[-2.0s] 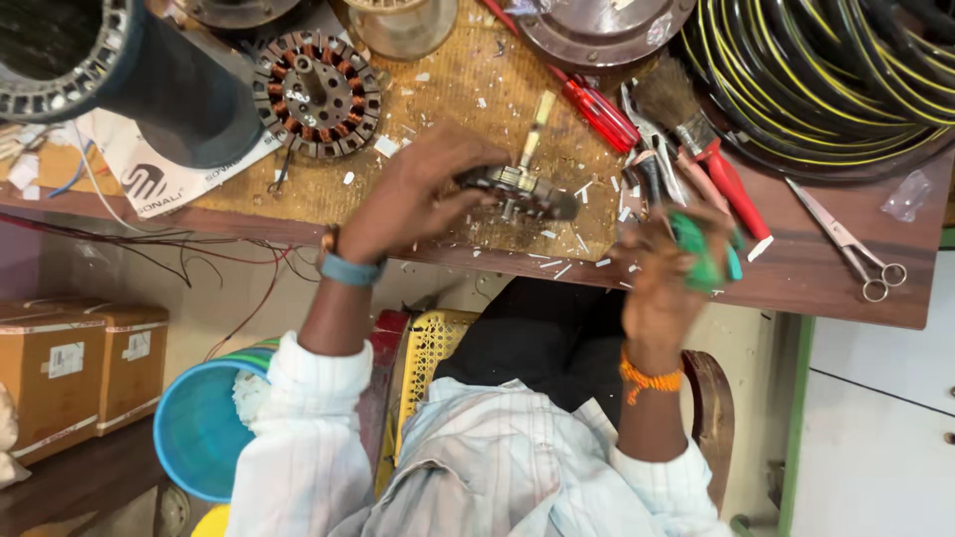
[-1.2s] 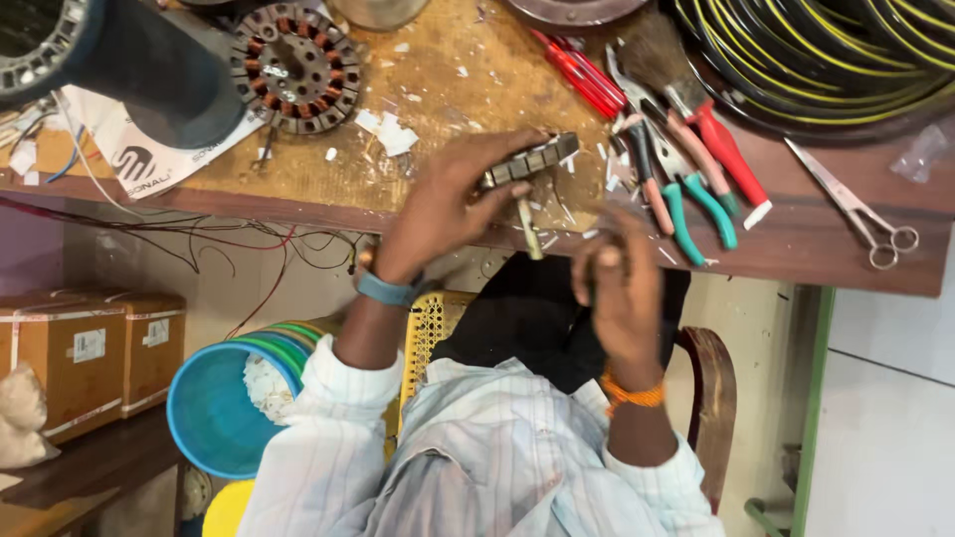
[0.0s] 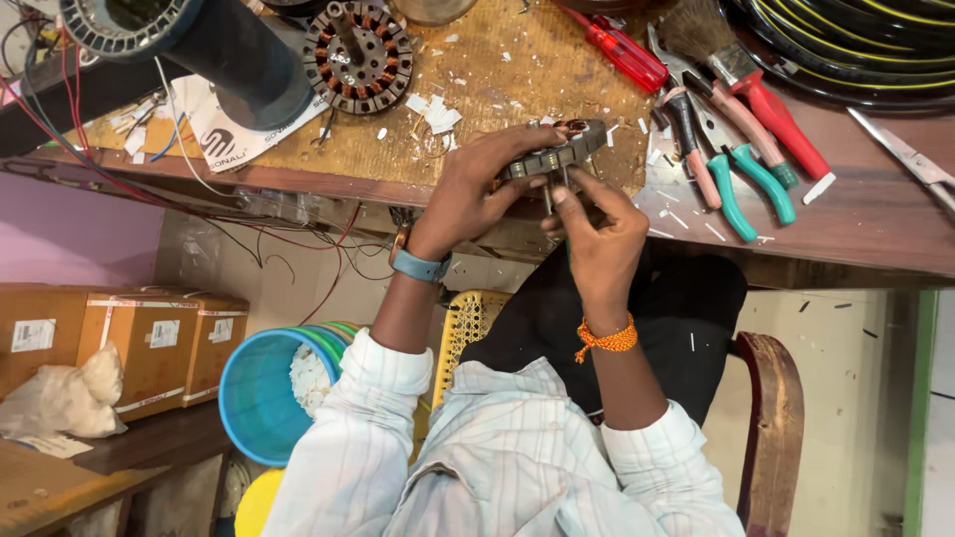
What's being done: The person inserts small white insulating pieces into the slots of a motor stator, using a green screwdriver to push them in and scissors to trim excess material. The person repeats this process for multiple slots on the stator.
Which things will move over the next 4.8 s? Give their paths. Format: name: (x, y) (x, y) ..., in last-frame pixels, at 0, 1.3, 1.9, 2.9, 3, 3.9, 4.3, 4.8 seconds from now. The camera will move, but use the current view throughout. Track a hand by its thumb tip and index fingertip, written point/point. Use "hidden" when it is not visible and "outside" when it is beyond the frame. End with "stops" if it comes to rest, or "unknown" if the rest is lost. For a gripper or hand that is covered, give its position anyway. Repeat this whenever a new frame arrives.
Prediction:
motor stator with copper coils and long shaft: (555, 152) (552, 153) (547, 133) (548, 103) stops
green screwdriver: (567, 188) (564, 242) hidden (672, 98) stops
small white insulating piece: hidden hidden hidden hidden hidden (636, 195) (624, 283) (624, 294)
left hand: (538, 182)/(556, 129) (533, 174)/(550, 126) (521, 150)/(536, 107) (443, 156)/(444, 146) (459, 163)/(462, 151) (469, 168)/(465, 152) (598, 292)/(602, 251) (627, 294)/(634, 282)
right hand: (560, 193)/(565, 171) (581, 195)/(566, 179) (605, 102)/(603, 74) (618, 153)/(605, 133) (588, 144)/(590, 135) (641, 226)/(622, 207) (644, 287)/(645, 285) (847, 256)/(845, 232)

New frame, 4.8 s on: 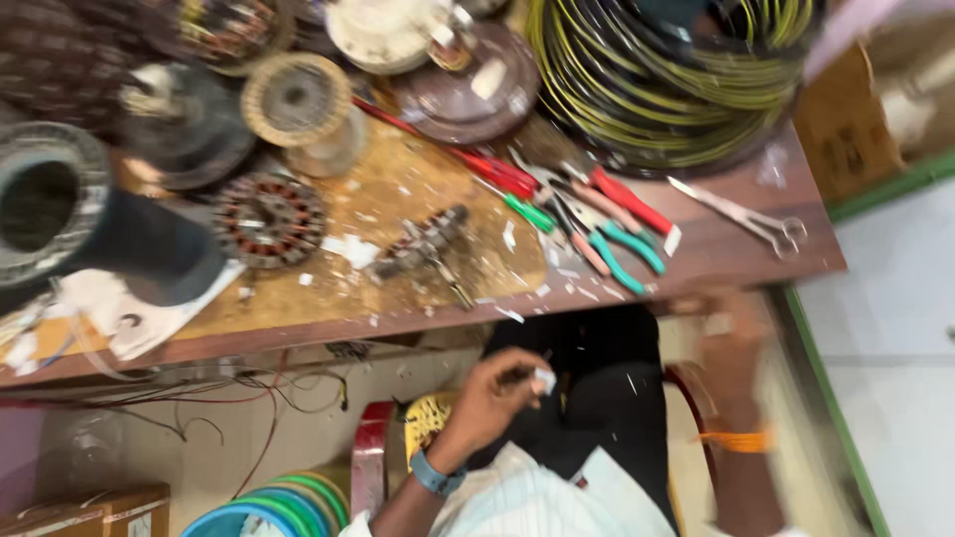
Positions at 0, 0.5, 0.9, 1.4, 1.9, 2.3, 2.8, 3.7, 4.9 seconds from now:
steel scissors: (742, 218) (742, 218) (774, 264) (600, 400) (598, 393) (679, 383) (675, 340) (559, 388) (669, 341)
small white insulating piece: (543, 382) (546, 380) (575, 352) (587, 334) (585, 341) (574, 320) (591, 364) (542, 348) (538, 334)
left hand: (546, 381)/(549, 369) (545, 376)/(545, 352) (569, 349)/(572, 343) (589, 322)/(588, 318) (583, 329)/(584, 327) (561, 317)/(564, 314) (586, 375)/(595, 346) (535, 342)/(537, 339) (528, 338)/(529, 334)
right hand: (705, 305)/(693, 287) (791, 242)/(802, 229) (789, 320)/(822, 266) (598, 501)/(567, 429) (598, 465)/(577, 432) (610, 444)/(623, 419) (602, 367)/(617, 355) (560, 470)/(533, 429) (587, 381)/(599, 356)

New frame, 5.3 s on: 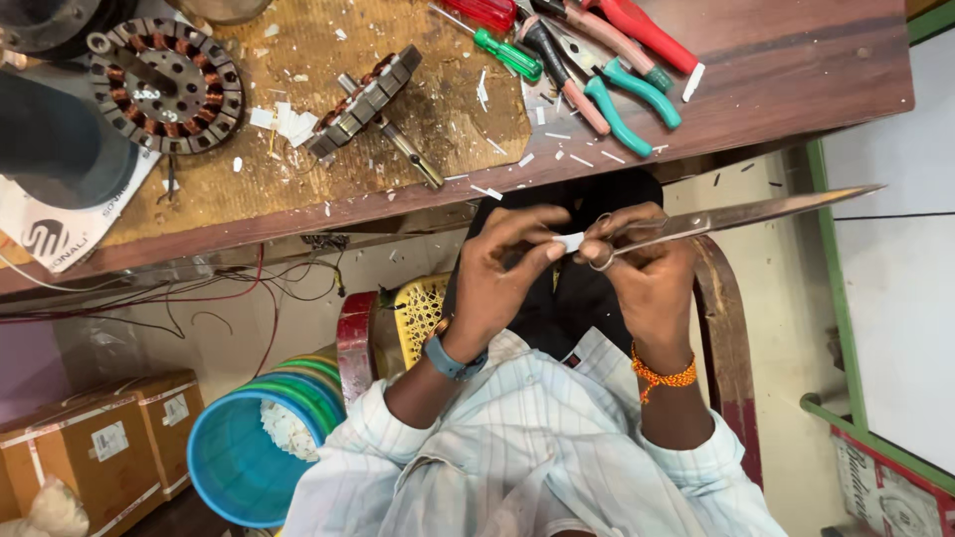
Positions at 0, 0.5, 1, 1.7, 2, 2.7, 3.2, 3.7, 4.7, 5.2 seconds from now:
steel scissors: (698, 222) (552, 285) (539, 284) (545, 282) (543, 284) (549, 281) (623, 262) (697, 227) (559, 283) (801, 161)
small white insulating piece: (570, 242) (544, 229) (529, 220) (528, 226) (530, 223) (527, 222) (515, 207) (581, 248) (543, 229) (531, 231)
left hand: (556, 252)/(555, 221) (532, 227)/(537, 219) (517, 218)/(522, 212) (519, 221)/(522, 217) (519, 217)/(524, 214) (519, 216)/(523, 215) (504, 201)/(507, 192) (576, 248)/(575, 234) (537, 223)/(541, 221) (515, 238)/(515, 208)
right hand: (582, 245)/(605, 231) (565, 376)/(540, 309) (564, 358)/(550, 318) (567, 362)/(547, 321) (566, 361)/(548, 323) (568, 359)/(547, 323) (582, 315)/(581, 284) (585, 250)/(608, 232) (584, 360)/(567, 324) (806, 230)/(810, 197)

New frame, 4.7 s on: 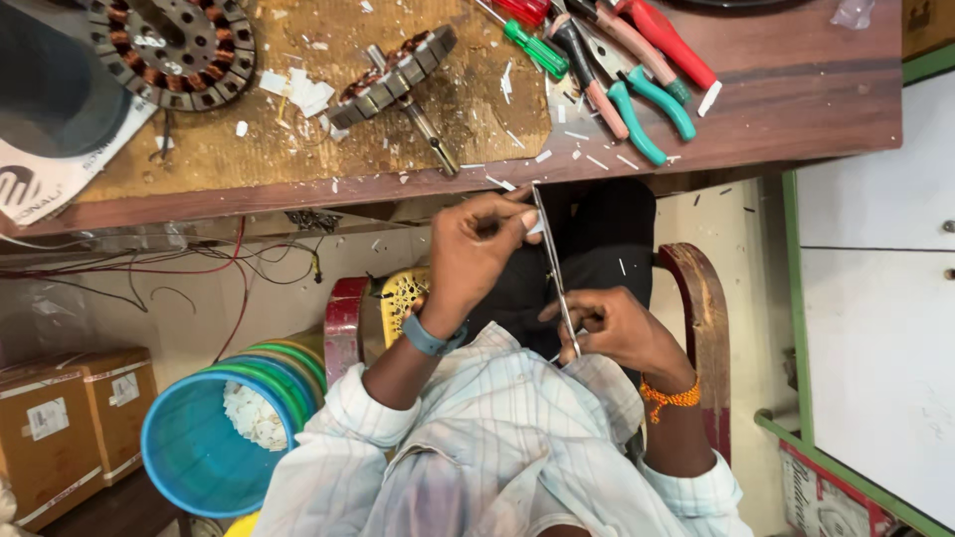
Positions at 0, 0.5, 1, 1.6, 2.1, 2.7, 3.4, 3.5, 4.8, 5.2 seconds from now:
steel scissors: (555, 273) (794, 177) (800, 65) stops
small white insulating piece: (536, 222) (523, 223) (514, 242) (531, 253) (520, 240) (516, 231) (529, 242) (525, 252) (519, 265) (515, 262)
left hand: (531, 216)/(534, 214) (508, 227)/(510, 199) (501, 245)/(501, 239) (522, 251)/(523, 240) (512, 239)/(516, 233) (510, 244)/(507, 223) (516, 251)/(517, 237) (517, 255)/(522, 247) (511, 274)/(517, 245) (513, 261)/(510, 254)
right hand: (561, 357)/(546, 320) (774, 250)/(781, 220) (792, 141)/(790, 141) (540, 246)/(543, 234) (529, 239)/(531, 233) (522, 229)/(520, 224) (536, 237)/(542, 234) (533, 241)/(539, 244) (527, 255)/(529, 257) (520, 253)/(520, 256)

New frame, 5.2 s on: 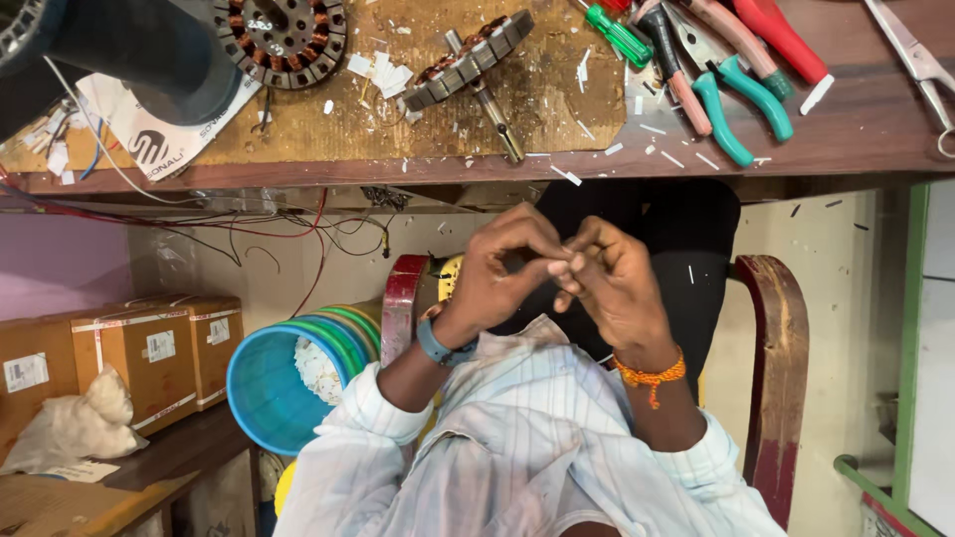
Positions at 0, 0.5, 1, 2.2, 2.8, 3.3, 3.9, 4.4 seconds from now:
small white insulating piece: (569, 263) (717, 196) hidden (531, 59) (502, 58) (500, 63) (495, 69) hidden
left hand: (567, 262)/(564, 254) (482, 75)/outside (492, 91)/outside (489, 83)/(467, 41) (488, 78)/(472, 40) (486, 85)/(479, 19) (490, 82)/(486, 20) (484, 88)/(473, 16)
right hand: (575, 254)/(574, 257) (717, 204)/(715, 188) (534, 82)/(534, 80) (538, 56)/(545, 47) (527, 57)/(520, 42) (525, 70)/(508, 60) (517, 70)/(500, 66) (513, 72)/(487, 61)

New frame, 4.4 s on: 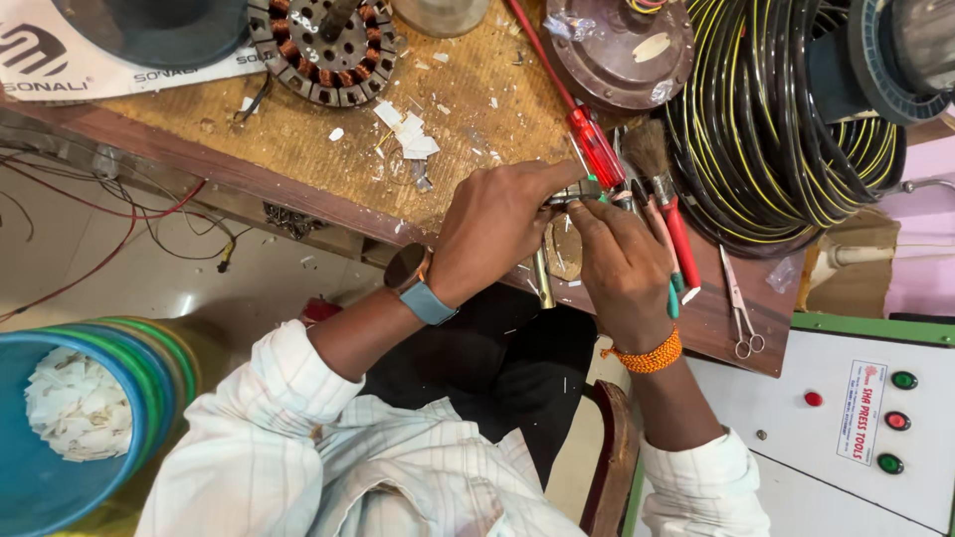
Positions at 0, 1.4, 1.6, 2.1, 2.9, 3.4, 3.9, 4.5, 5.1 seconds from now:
motor stator with copper coils and long shaft: (567, 194) (540, 233) (538, 230) (539, 241) (533, 238) (533, 232) (559, 207) (556, 183) (560, 184)
green screwdriver: (594, 182) (594, 182) (594, 182) (594, 182) (594, 182) (594, 182) (594, 182) (654, 239) (650, 249)
left hand: (552, 215)/(582, 168) (539, 280)/(560, 188) (541, 261)/(531, 197) (542, 255)/(533, 219) (529, 268)/(528, 235) (536, 265)/(529, 231) (549, 231)/(551, 180) (551, 200)/(557, 154) (557, 206)/(570, 155)
right hand: (585, 218)/(577, 204) (553, 255)/(586, 201) (555, 250)/(577, 201) (543, 251)/(560, 220) (554, 270)/(557, 228) (553, 267)/(556, 229) (614, 232)/(624, 210) (678, 244)/(689, 231) (643, 251)/(738, 221)

